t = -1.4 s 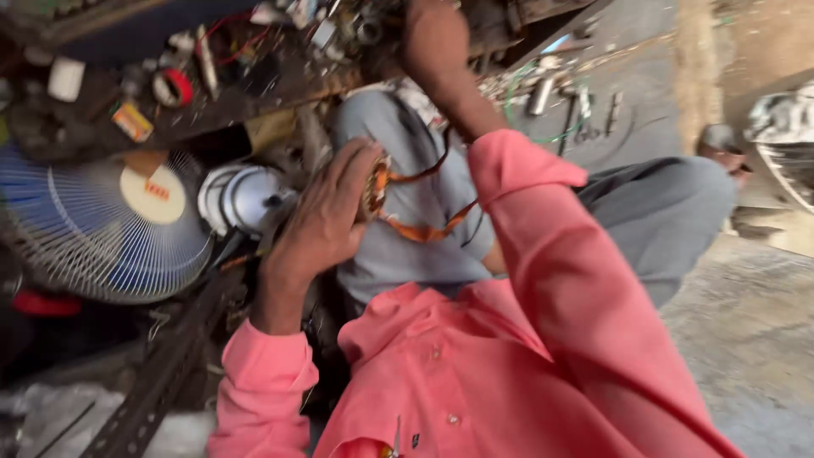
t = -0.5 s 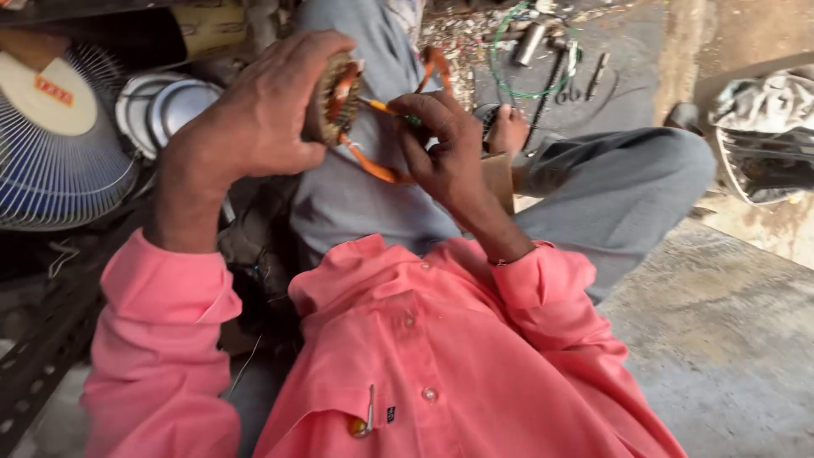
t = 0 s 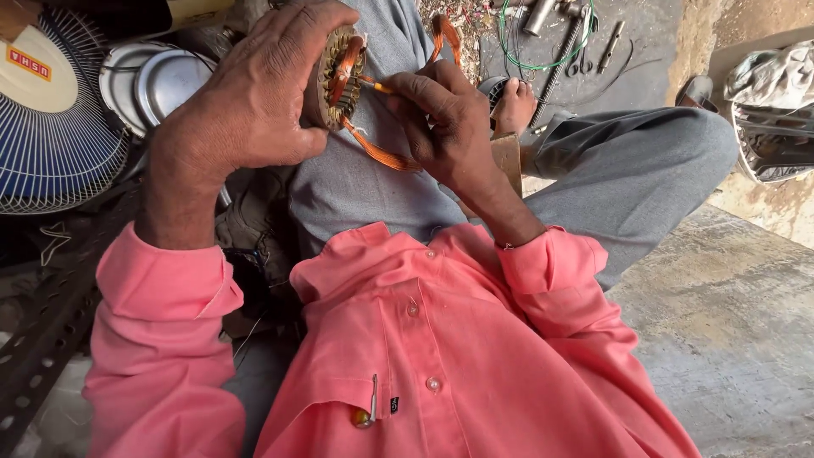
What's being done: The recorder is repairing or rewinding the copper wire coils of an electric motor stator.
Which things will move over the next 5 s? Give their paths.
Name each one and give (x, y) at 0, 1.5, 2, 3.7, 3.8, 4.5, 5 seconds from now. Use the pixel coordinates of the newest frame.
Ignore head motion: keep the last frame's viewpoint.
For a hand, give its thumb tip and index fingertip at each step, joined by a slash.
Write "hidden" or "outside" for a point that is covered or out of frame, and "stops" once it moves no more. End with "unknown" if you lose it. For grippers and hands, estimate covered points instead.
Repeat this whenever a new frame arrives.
small yellow and green screwdriver: (383, 88) hidden (370, 81) hidden hidden (375, 108) (375, 110)
left hand: (320, 126)/(347, 13) (320, 121)/(346, 9) (311, 125)/(337, 6) (324, 128)/(352, 11) (323, 125)/(347, 11) (339, 89)/(346, 36) (345, 87)/(341, 45)
right hand: (394, 101)/(389, 79) (375, 101)/(372, 69) (377, 84)/(376, 65) unknown

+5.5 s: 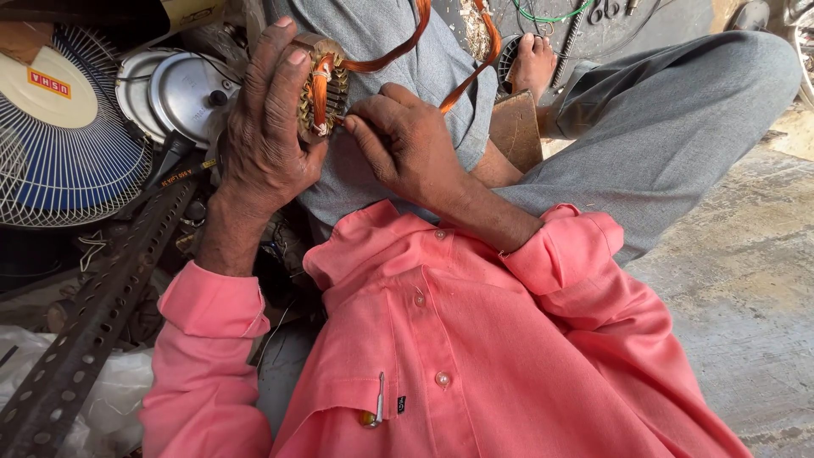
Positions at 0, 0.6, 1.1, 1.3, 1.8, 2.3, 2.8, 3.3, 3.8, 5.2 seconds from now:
motor stator with copper coils: (322, 89) (340, 97) (336, 113) (347, 116) (346, 111) (328, 117) (355, 109) (326, 99) (310, 76) (309, 78)
small yellow and green screwdriver: (346, 121) (373, 129) (391, 135) (400, 143) (453, 140) outside outside outside outside hidden
left hand: (323, 102)/(298, 60) (324, 118)/(328, 59) (329, 133)/(328, 64) (335, 141)/(347, 68) (340, 136)/(336, 58) (315, 140)/(311, 74) (352, 125)/(342, 58) (339, 100)/(317, 46) (306, 49)/(306, 34) (346, 153)/(304, 30)
right hand: (351, 125)/(354, 119) (357, 103)/(348, 101) (341, 127)/(341, 104) (352, 125)/(348, 103) (387, 120)/(398, 119) outside outside (368, 127)/(357, 70) (372, 127)/(362, 86) (343, 105)/(329, 63)

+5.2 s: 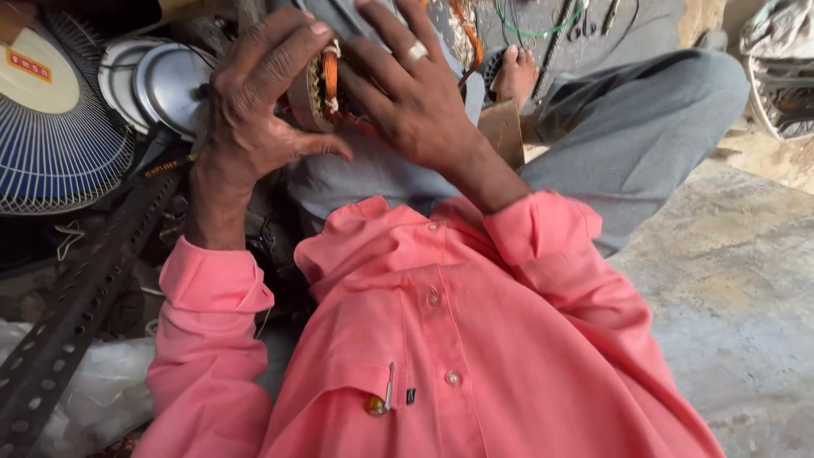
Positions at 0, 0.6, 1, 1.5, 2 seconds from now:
motor stator with copper coils: (320, 84) (326, 69) (321, 69) (328, 72) (324, 44)
left hand: (351, 161)/(321, 36) (346, 139)/(312, 31) (345, 141)/(311, 29) (344, 130)/(324, 21) (350, 140)/(309, 11)
right hand: (352, 112)/(343, 71) (352, 100)/(355, 83) (351, 94)/(355, 80) (343, 79)/(338, 71) (367, 80)/(361, 66)

